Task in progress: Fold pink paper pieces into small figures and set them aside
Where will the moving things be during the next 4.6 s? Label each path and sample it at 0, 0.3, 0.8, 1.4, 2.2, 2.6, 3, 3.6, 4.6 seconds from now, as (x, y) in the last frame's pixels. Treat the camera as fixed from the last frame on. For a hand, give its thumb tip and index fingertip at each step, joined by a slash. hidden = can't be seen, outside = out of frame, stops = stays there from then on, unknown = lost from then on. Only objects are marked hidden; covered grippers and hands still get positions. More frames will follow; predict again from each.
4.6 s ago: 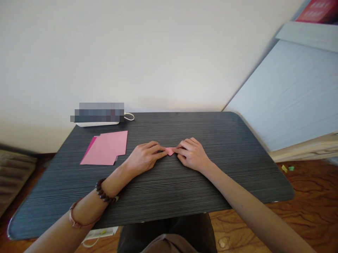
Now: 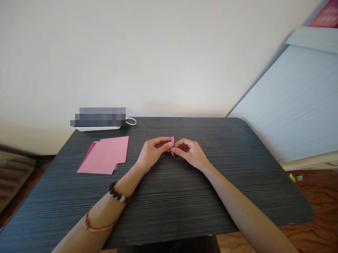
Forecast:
left hand: (173, 144)/(174, 140) (172, 144)/(173, 140) (172, 144)/(173, 140) (170, 147)/(170, 146) (169, 149)/(169, 146) (169, 149)/(170, 143) (171, 147)/(172, 143) (171, 148)/(172, 148) (169, 151)/(171, 147)

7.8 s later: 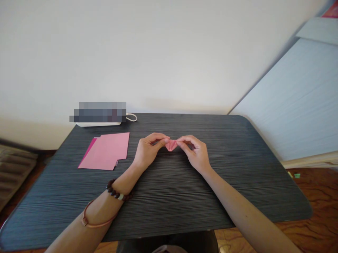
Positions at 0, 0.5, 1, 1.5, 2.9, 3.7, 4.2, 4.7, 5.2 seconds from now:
small folded pink paper: (171, 144) (173, 138) (172, 142) (172, 147) (168, 149) (171, 152) (171, 150) (170, 152) (171, 148)
left hand: (168, 139)/(169, 139) (163, 135)/(164, 135) (163, 138)/(163, 137) (166, 155)/(170, 145) (167, 150)/(169, 147) (169, 150)/(170, 151) (169, 148)/(168, 150) (170, 159)/(172, 151) (166, 150)/(171, 148)
right hand: (180, 143)/(178, 143) (185, 139)/(185, 138) (180, 147)/(179, 141) (179, 152)/(176, 151) (177, 154)/(172, 153) (172, 150)/(173, 150) (174, 149)/(174, 150) (175, 152)/(173, 150) (178, 153)/(177, 152)

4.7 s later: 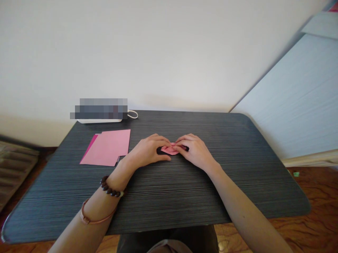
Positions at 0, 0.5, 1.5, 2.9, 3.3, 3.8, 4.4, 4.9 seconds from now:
small folded pink paper: (171, 149) (171, 145) (170, 146) (172, 146) (172, 144) (172, 142) (172, 141) (170, 144)
left hand: (171, 156)/(173, 148) (167, 147)/(172, 145) (168, 146)/(167, 141) (166, 145)/(169, 142) (165, 145)/(166, 144) (161, 142)/(164, 142) (164, 143)/(165, 140) (169, 145)/(170, 144)
right hand: (176, 149)/(174, 147) (179, 150)/(177, 149) (178, 145)/(175, 142) (181, 146)/(176, 143) (179, 148)/(177, 142) (181, 146)/(179, 142) (182, 144)/(178, 142) (174, 146)/(171, 145)

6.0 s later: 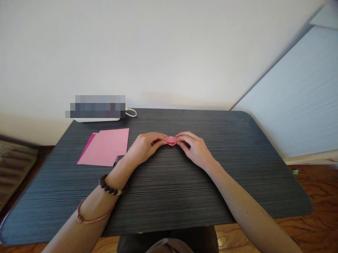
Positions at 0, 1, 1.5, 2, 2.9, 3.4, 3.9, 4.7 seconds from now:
right hand: (180, 143)/(175, 142) (173, 144)/(171, 144) (174, 144)/(174, 145) (174, 145)/(173, 145) (186, 149)/(184, 142) (181, 146)/(180, 144) (182, 144)/(182, 141) (182, 142)/(178, 139)

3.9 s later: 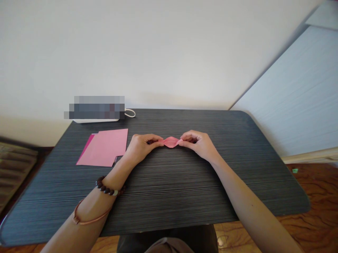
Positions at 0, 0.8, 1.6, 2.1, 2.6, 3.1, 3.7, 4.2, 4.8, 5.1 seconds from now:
right hand: (180, 144)/(181, 140) (181, 142)/(177, 139) (182, 140)/(180, 140) (180, 142)/(179, 142) (179, 141)/(179, 142) (178, 143)/(176, 144) (180, 142)/(175, 141) (170, 144)/(167, 142) (174, 146)/(172, 138) (179, 145)/(176, 141)

